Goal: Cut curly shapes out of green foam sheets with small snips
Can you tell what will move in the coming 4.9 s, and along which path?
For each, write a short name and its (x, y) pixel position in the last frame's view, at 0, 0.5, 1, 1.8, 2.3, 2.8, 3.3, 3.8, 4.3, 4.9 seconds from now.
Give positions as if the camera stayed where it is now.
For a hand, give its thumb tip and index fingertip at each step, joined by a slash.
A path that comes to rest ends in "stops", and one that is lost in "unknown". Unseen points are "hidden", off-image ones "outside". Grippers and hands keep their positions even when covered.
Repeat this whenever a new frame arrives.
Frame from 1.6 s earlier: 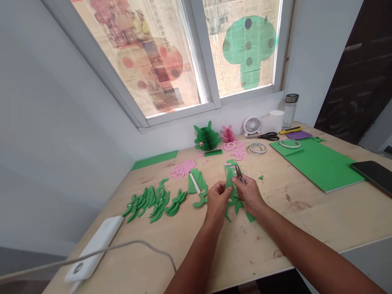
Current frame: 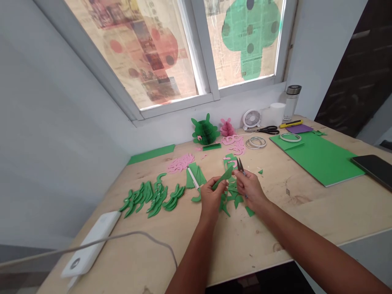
small snips: (241, 167) (241, 168) (235, 172) (237, 171) (242, 169) (238, 170) (238, 170) (236, 171) (238, 170) (232, 177)
green foam piece with curved edge: (224, 177) (221, 180) (217, 181) (224, 179) (225, 175) (222, 174) (221, 174) (219, 174) (222, 174) (214, 171)
left hand: (226, 181)/(227, 182) (224, 181)/(221, 185) (220, 180)/(217, 179) (226, 182)/(220, 185) (228, 182)/(224, 183) (221, 179)/(218, 183) (222, 179)/(220, 183) (222, 179)/(220, 182) (222, 180)/(220, 181) (214, 176)/(211, 179)
right hand: (234, 170)/(236, 176) (231, 172)/(235, 177) (226, 176)/(228, 181) (228, 176)/(233, 179) (232, 172)/(239, 176) (228, 176)/(235, 179) (227, 176)/(234, 178) (227, 176)/(232, 180) (229, 175)/(235, 179) (230, 172)/(226, 181)

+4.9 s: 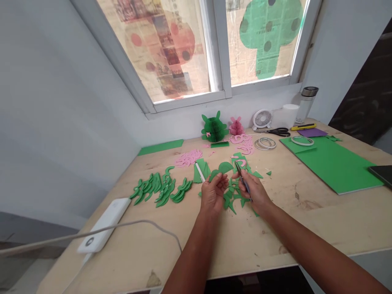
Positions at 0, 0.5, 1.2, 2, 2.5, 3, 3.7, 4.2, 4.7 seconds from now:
right hand: (241, 170)/(235, 179) (235, 173)/(233, 184) (235, 174)/(233, 184) (235, 173)/(237, 186) (236, 172)/(241, 188) (236, 172)/(240, 187) (236, 173)/(239, 186) (235, 173)/(240, 187) (235, 172)/(241, 188)

